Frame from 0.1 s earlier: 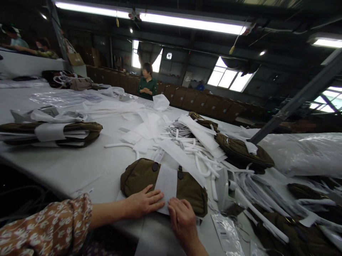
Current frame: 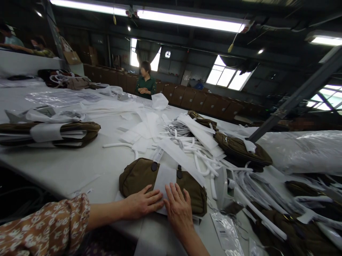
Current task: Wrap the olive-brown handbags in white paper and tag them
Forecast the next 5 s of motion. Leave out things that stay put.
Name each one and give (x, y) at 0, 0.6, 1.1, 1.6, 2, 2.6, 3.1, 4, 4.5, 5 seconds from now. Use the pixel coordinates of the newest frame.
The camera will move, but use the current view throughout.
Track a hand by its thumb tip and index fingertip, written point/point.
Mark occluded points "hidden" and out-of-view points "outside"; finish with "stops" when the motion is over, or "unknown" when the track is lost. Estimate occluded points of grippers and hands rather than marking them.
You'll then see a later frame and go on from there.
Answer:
white paper wrapping strip: (165, 183) (164, 189) (164, 188) (166, 190) (165, 184) (165, 189) (166, 191) (165, 190) (166, 191) (166, 188)
left hand: (151, 210)/(163, 205) (155, 208)/(161, 202) (153, 206)/(161, 203) (156, 197)/(156, 193) (155, 196)/(156, 183) (160, 224)/(169, 202) (166, 227)/(170, 203) (160, 216)/(170, 204) (159, 220)/(169, 200) (162, 219)/(169, 199)
right hand: (167, 201)/(165, 190) (172, 245)/(162, 221) (170, 220)/(162, 214) (168, 200)/(171, 197) (165, 203)/(164, 189) (180, 195)/(177, 186) (237, 197)/(235, 202) (233, 217)/(231, 220) (165, 174)/(167, 172) unknown

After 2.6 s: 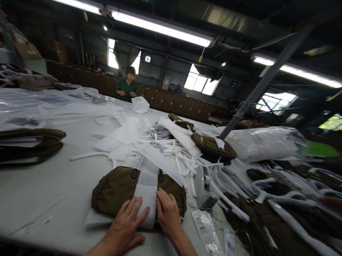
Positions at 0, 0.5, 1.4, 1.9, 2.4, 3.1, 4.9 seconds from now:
left hand: (142, 234)/(150, 208) (148, 236)/(152, 210) (141, 226)/(151, 210) (141, 230)/(151, 206) (144, 228)/(150, 206) (142, 226)/(152, 211) (147, 214)/(150, 205)
right hand: (161, 198)/(158, 190) (212, 190)/(211, 195) (209, 210)/(208, 213) (145, 180)/(147, 177) unknown

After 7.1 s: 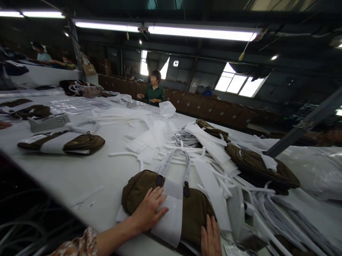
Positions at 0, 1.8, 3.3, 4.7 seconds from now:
olive-brown handbag: (168, 208) hidden (155, 243) (155, 243)
white paper wrapping strip: (170, 212) hidden (162, 250) (162, 250)
right hand: (204, 231)/(206, 216) outside outside outside

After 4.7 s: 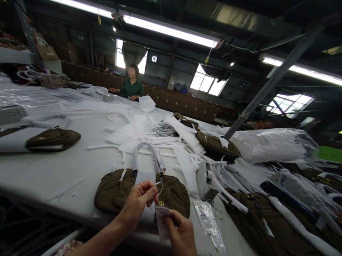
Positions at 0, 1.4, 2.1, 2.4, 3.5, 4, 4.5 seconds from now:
olive-brown handbag: (142, 194) (144, 187) (144, 195) (142, 191) (140, 184) stops
white paper wrapping strip: (145, 186) (142, 186) (144, 190) (144, 186) (139, 182) stops
white hang tag with string: (162, 222) hidden hidden (166, 178) (148, 185) stops
left hand: (159, 185)/(155, 194) (140, 169)/(138, 175) (142, 157)/(141, 162) (139, 166)/(138, 168) (139, 157)/(138, 162) (137, 164)/(139, 162) (131, 166)/(138, 162)

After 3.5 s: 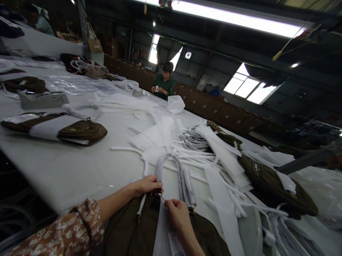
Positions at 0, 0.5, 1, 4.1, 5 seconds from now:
olive-brown handbag: (163, 231) (163, 230) (162, 228) (141, 220) (156, 231)
white paper wrapping strip: (163, 233) (163, 232) (162, 231) hidden (164, 224)
white hang tag with string: (174, 238) (173, 239) (171, 237) hidden (162, 209)
left hand: (165, 185)/(162, 188) (161, 195)/(164, 189) (154, 195)/(163, 190) (169, 193)/(170, 193) (161, 191)/(158, 193)
right hand: (166, 200)/(164, 208) (163, 194)/(160, 201) (162, 193)/(160, 202) unknown

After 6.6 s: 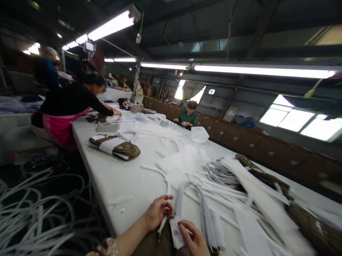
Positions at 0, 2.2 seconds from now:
olive-brown handbag: (166, 247) outside
white hang tag with string: (176, 232) outside
left hand: (170, 203)/(173, 199) (147, 253)/outside

